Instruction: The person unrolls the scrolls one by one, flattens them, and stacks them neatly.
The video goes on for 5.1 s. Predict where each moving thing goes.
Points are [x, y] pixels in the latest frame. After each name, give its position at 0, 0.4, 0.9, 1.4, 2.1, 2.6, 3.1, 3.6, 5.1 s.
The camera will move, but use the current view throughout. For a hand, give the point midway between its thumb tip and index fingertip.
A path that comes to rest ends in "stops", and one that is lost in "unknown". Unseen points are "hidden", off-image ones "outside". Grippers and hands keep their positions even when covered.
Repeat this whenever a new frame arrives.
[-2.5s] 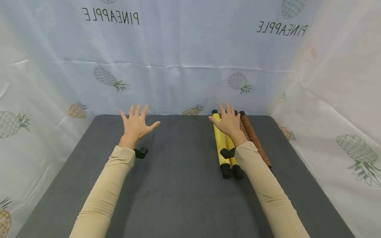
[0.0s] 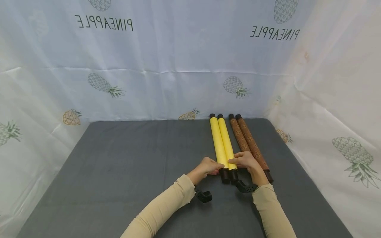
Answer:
yellow scroll: [223, 145] [220, 146] [212, 146] [206, 147] [205, 148] stops
left hand: [223, 169] [220, 171] [211, 172] [203, 174] [201, 162] [202, 162] [195, 159] [193, 160] [188, 165]
right hand: [232, 160] [230, 163] [220, 164] [213, 166] [214, 158] [213, 157] [218, 157] [219, 159] [225, 161]

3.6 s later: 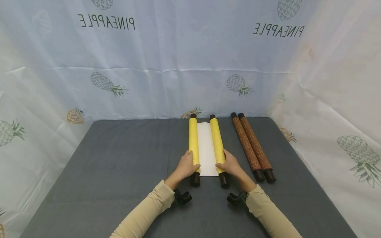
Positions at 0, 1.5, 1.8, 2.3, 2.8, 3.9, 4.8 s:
left hand: [196, 159] [190, 163] [187, 166] [184, 163] [180, 165] [176, 163] [172, 165]
right hand: [221, 158] [227, 160] [228, 160] [228, 159] [229, 158] [233, 158] [236, 159]

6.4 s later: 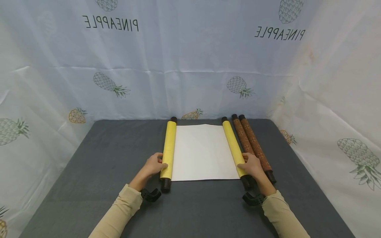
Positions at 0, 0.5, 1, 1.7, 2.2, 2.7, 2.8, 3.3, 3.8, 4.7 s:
yellow scroll: [202, 151] [202, 151] [201, 150] [199, 150] [198, 150] [198, 150] [198, 151] [196, 151] [195, 151] [190, 151]
left hand: [163, 162] [164, 163] [161, 164] [156, 161] [158, 165] [156, 166] [155, 165] [150, 160] [149, 164] [139, 167]

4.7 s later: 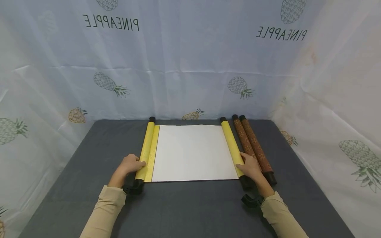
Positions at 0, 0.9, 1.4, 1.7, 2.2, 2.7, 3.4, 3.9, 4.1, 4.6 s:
yellow scroll: [190, 151] [184, 151] [185, 152] [183, 151] [182, 152] [179, 152] stops
left hand: [139, 167] [131, 165] [130, 165] [128, 165] [124, 166] [120, 167] [117, 167] [115, 166] stops

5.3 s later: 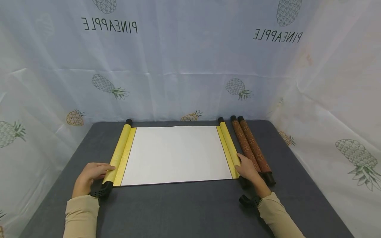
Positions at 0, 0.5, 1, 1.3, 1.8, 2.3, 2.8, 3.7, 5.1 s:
left hand: [109, 167] [107, 167] [107, 169] [108, 169] [108, 167] [111, 157] [143, 156] [210, 164] [262, 175]
right hand: [239, 161] [239, 161] [239, 161] [237, 161] [237, 162] [240, 160] [255, 157] [271, 169] [267, 169]

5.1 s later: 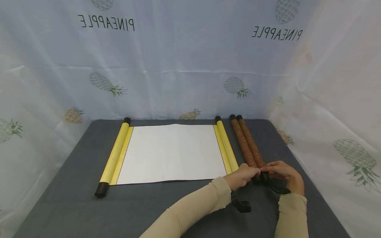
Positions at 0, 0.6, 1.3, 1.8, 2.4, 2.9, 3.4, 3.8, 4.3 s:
brown patterned scroll: [249, 146] [248, 143] [247, 129] [230, 115] [199, 101] [190, 98] [181, 104] [185, 104] [189, 104]
left hand: [259, 174] [260, 167] [251, 161] [228, 151] [196, 141] [185, 139] [182, 138] [185, 137] [187, 138]
right hand: [265, 169] [263, 165] [257, 153] [234, 145] [205, 135] [194, 134] [189, 134] [193, 134] [194, 136]

